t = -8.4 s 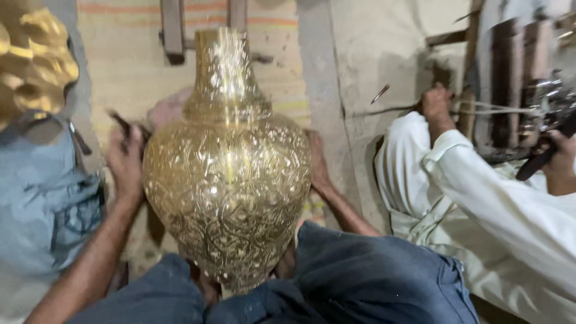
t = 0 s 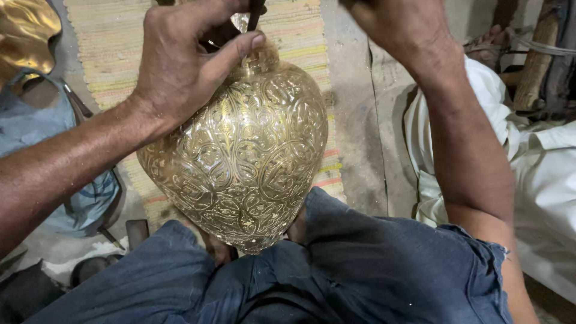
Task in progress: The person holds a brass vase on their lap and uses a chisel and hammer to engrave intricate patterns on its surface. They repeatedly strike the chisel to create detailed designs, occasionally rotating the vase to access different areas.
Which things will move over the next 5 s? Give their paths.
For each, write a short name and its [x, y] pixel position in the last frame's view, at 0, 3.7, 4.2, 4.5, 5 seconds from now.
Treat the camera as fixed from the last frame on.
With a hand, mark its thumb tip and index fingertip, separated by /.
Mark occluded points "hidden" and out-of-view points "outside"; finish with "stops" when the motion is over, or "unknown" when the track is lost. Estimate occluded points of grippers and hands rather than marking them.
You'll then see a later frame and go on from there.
engraved brass vase: [236, 144] [231, 141] [237, 136] [251, 135] [259, 135]
dark metal chisel: [255, 15] [255, 26] [195, 67] [168, 85] [132, 110]
wooden hammer stick: hidden hidden [347, 13] [314, 40] [311, 49]
left hand: [256, 38]/[251, 12] [240, 48]/[249, 25] unknown

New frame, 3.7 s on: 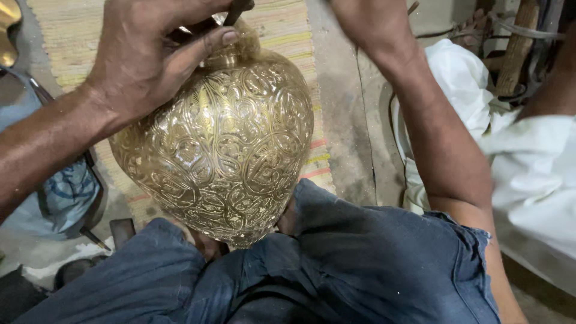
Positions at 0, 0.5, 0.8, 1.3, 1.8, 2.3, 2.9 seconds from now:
engraved brass vase: [216, 135] [221, 130] [236, 128] [245, 128] [239, 130] [225, 132] [220, 141]
dark metal chisel: [234, 13] [173, 58] [145, 78] [108, 105] [86, 63] [137, 40] [220, 1]
wooden hammer stick: hidden outside [297, 27] [295, 37] [293, 45] [283, 41] [306, 3]

